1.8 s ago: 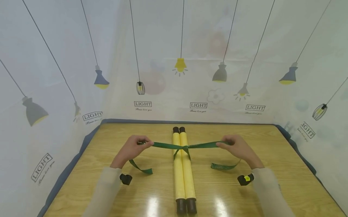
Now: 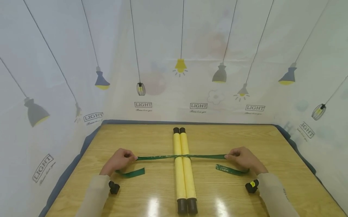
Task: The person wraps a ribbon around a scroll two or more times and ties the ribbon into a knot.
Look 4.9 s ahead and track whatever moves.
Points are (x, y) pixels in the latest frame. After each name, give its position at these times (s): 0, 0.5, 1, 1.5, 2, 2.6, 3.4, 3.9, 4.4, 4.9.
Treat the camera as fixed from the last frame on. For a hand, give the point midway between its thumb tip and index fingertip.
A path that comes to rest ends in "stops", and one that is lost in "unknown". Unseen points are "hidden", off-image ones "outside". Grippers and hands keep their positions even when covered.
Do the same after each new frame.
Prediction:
left hand: (139, 156) (138, 156) (126, 150) (115, 153) (116, 155) (147, 154) (166, 162) (166, 161) (166, 157) (168, 151)
right hand: (224, 155) (225, 157) (241, 154) (254, 153) (264, 151) (264, 153) (262, 159) (262, 159) (263, 159) (255, 148)

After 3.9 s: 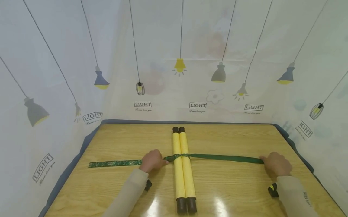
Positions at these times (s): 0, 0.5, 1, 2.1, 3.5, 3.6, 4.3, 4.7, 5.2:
left hand: (165, 160) (166, 156) (168, 150) (178, 148) stops
right hand: (260, 158) (262, 158) (254, 147) (234, 137) (194, 132) (190, 132) (175, 133) (176, 132) (179, 134)

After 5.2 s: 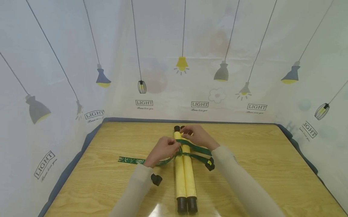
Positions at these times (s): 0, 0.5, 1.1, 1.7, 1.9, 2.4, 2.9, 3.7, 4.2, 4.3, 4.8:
left hand: (179, 146) (180, 146) (180, 144) (173, 138) (173, 136) (178, 139) (174, 140) (163, 154) (174, 170) (179, 173) (200, 179)
right hand: (181, 133) (181, 143) (179, 147) (181, 145) (181, 146) (182, 147) (183, 146) stops

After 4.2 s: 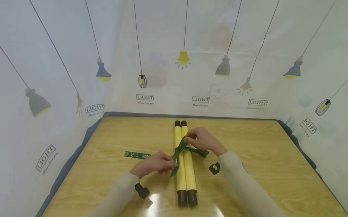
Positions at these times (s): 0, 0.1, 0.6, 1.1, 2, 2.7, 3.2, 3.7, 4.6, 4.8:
left hand: (174, 165) (180, 168) (200, 173) (186, 148) (184, 138) (180, 139) (178, 138) (176, 136) (171, 137) (172, 136)
right hand: (184, 139) (184, 139) (184, 139) (184, 140) (182, 141) (186, 157) (198, 165) (212, 171) (220, 174) (215, 167)

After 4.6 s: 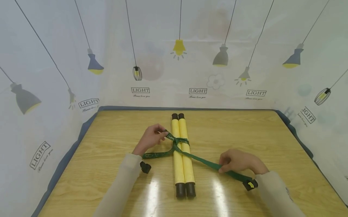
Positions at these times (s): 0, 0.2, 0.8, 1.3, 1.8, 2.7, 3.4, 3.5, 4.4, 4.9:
green patterned ribbon: (177, 145) (177, 145) (184, 151) (185, 152) (181, 145) (181, 144) (184, 140) stops
left hand: (168, 131) (170, 131) (190, 146) (187, 148) (177, 144) (179, 148) (181, 138) (180, 138) (181, 136) (176, 136)
right hand: (217, 167) (212, 160) (195, 149) (187, 137) (186, 137) (185, 136) (186, 135) (184, 135) (184, 136) (188, 132)

